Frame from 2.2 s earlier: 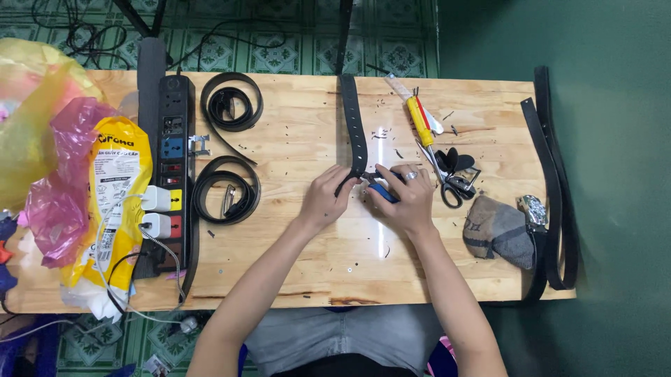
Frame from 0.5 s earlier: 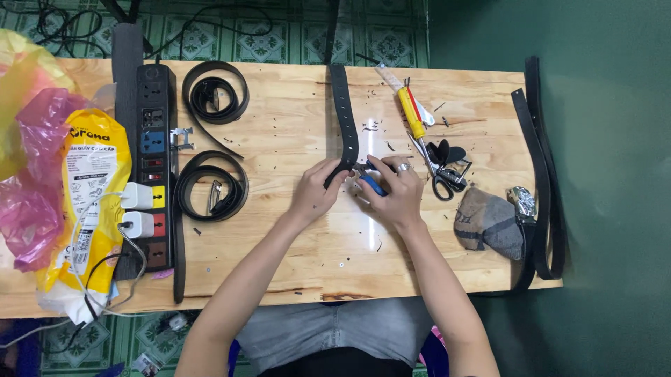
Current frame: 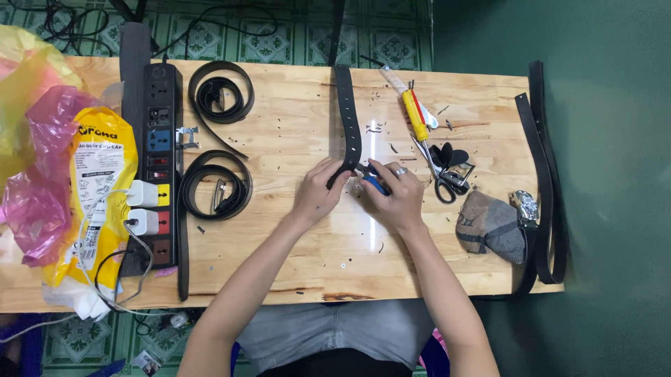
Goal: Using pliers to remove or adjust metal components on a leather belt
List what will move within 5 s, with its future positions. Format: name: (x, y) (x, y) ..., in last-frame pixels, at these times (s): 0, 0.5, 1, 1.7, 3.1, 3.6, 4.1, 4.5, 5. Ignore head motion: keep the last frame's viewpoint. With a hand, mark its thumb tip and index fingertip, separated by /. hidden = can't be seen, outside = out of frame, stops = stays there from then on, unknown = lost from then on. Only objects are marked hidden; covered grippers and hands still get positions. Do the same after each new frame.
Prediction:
blue-handled pliers: (373, 178) (372, 179) (373, 178) (372, 179) (376, 178) (387, 173) (382, 179) stops
right hand: (362, 181)/(370, 163) (360, 180)/(368, 160) (360, 179)/(371, 159) (361, 180)/(369, 158) (364, 179)/(376, 160) (374, 171)/(390, 153) (368, 179)/(384, 158) (366, 180)/(379, 161) (366, 183)/(374, 166)

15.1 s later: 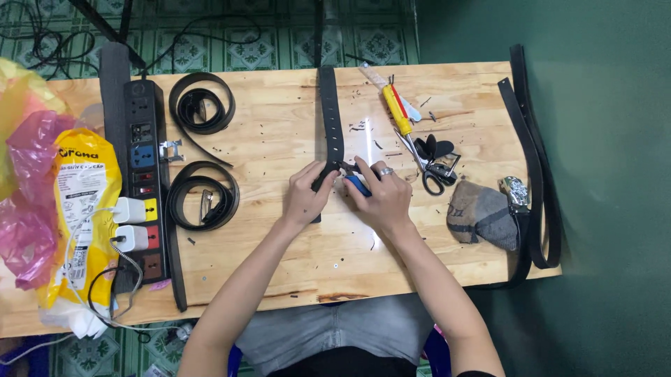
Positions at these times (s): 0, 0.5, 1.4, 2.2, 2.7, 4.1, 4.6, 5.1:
black leather belt strap with holes: (332, 120) (329, 120) (329, 120) (330, 120) (320, 123) (318, 125) (321, 123) (317, 127)
left hand: (335, 168)/(338, 173) (331, 168)/(335, 165) (331, 169)/(337, 169) (336, 173)/(339, 169) (322, 169)/(310, 133) (335, 174)/(335, 169) (327, 166)/(328, 149) (340, 184)/(335, 171)

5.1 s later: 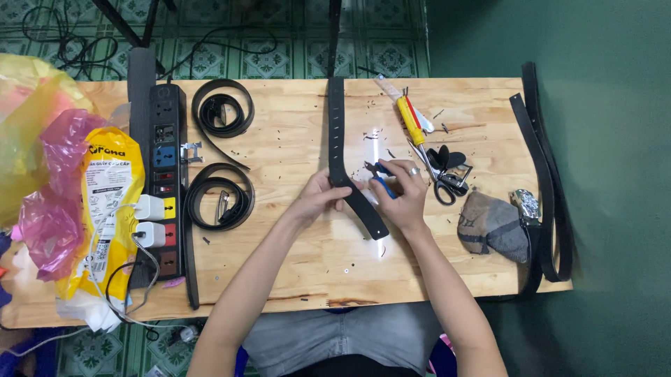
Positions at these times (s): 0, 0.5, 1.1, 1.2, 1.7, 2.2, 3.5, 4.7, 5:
black leather belt strap with holes: (335, 134) (320, 134) (330, 131) (330, 132) (338, 130) (327, 131) (335, 129) stops
blue-handled pliers: (382, 178) (402, 164) (372, 184) (370, 184) (372, 184) (369, 187) (371, 189) (371, 182) (371, 183)
left hand: (355, 190)/(351, 177) (340, 175)/(347, 153) (351, 182)/(347, 172) (349, 181)/(343, 173) (352, 180)/(353, 171) (344, 177)/(346, 166) (351, 178)/(351, 169) stops
right hand: (370, 178)/(379, 160) (391, 165)/(397, 151) (360, 185)/(375, 165) (358, 185)/(371, 164) (360, 183)/(372, 163) (357, 187)/(369, 165) (359, 191)/(369, 173) (359, 181)/(374, 163) (358, 183)/(373, 165)

